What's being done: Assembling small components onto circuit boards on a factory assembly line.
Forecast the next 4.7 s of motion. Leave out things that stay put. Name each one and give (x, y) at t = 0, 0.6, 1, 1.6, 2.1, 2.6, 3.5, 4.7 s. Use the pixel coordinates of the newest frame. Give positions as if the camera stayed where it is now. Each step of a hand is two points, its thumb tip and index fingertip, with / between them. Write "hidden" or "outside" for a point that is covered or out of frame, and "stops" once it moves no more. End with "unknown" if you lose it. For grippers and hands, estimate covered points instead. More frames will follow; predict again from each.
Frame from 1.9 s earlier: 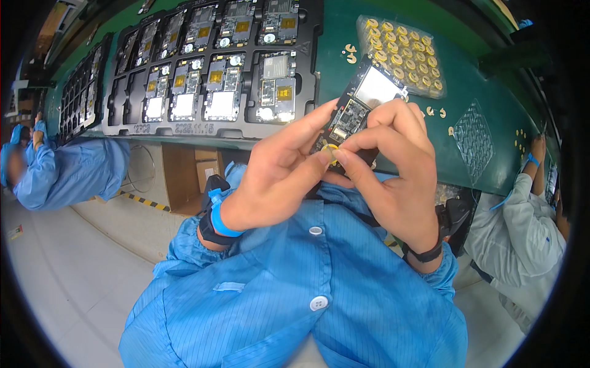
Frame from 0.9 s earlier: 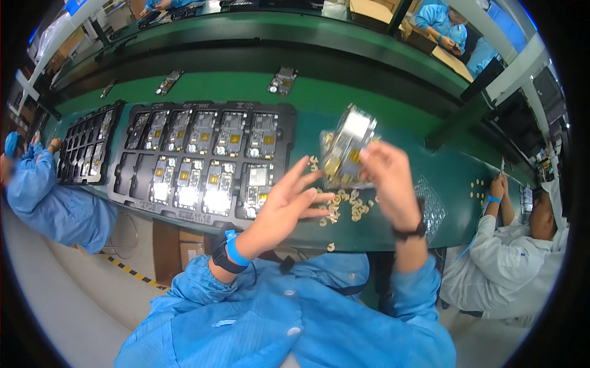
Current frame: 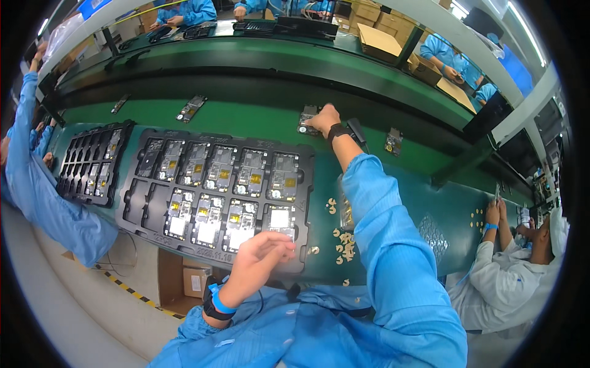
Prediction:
black circuit board with silver shield: (310, 120) (326, 239) (315, 245) (328, 262) (348, 257) (343, 259) (343, 266) (340, 265)
yellow-rimmed coin cell: hidden hidden (358, 212) (364, 208) (331, 260) (327, 267) (324, 271) (325, 275)
left hand: (283, 248)/(290, 240) (292, 251)/(290, 232) (285, 259)/(285, 240) (300, 265)/(308, 259) (327, 265)/(327, 262) (322, 269)/(323, 267) (325, 277)/(325, 266) (322, 275)/(325, 267)
right hand: (306, 121)/(319, 113) (324, 232)/(326, 221) (362, 212)/(364, 206) (371, 208)/(368, 207) (340, 262)/(335, 256) (336, 272)/(337, 265) (331, 275)/(333, 272) (332, 283)/(331, 271)

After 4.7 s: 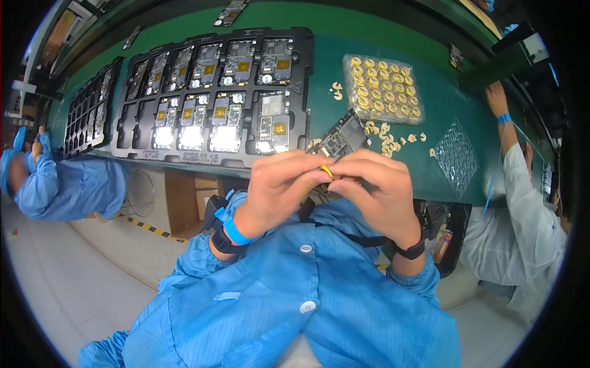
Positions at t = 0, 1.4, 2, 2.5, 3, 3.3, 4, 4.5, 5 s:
black circuit board with silver shield: (336, 147) (355, 129) (357, 124) (355, 123) (354, 123) (353, 122) (348, 122) (346, 123) (342, 121)
yellow-rimmed coin cell: (326, 172) (331, 167) (334, 167) (333, 168) (330, 164) (328, 164) (326, 159) (322, 158) (320, 158)
left hand: (322, 173)/(327, 162) (319, 178)/(323, 142) (317, 177)/(322, 141) (318, 179)/(322, 143) (319, 176)/(321, 139) stops
right hand: (334, 183)/(333, 166) (338, 169)/(340, 165) (338, 166)/(339, 163) (337, 167)/(338, 164) (332, 167)/(336, 165) (333, 167)/(337, 167) (333, 165)/(336, 163) (334, 162)/(334, 156) (330, 160)/(326, 153)

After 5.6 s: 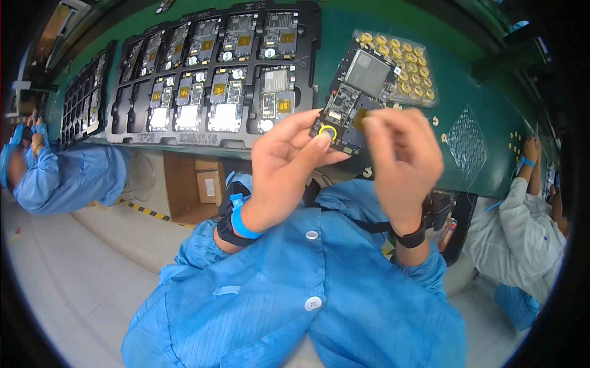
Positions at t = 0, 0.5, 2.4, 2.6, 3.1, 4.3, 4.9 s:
black circuit board with silver shield: (357, 99) (369, 88) (456, 13) stops
black circuit board with silver shield: hidden outside outside outside (308, 86) (353, 93) (354, 110)
yellow-rimmed coin cell: (327, 133) (339, 127) (441, 17) (441, 17) (441, 17) (441, 17) hidden
yellow-rimmed coin cell: hidden hidden hidden hidden (392, 63) (348, 128) (350, 135)
left hand: (324, 139)/(330, 111) (339, 129)/(344, 105) (232, 116)/(235, 88) (276, 97)/(274, 70) (294, 108)/(288, 83) (342, 130)/(342, 127) (349, 139)/(353, 132)
right hand: (376, 126)/(377, 117) (378, 112)/(376, 121) outside outside (394, 64)/(400, 58) (364, 133)/(358, 127) (359, 142)/(358, 137)

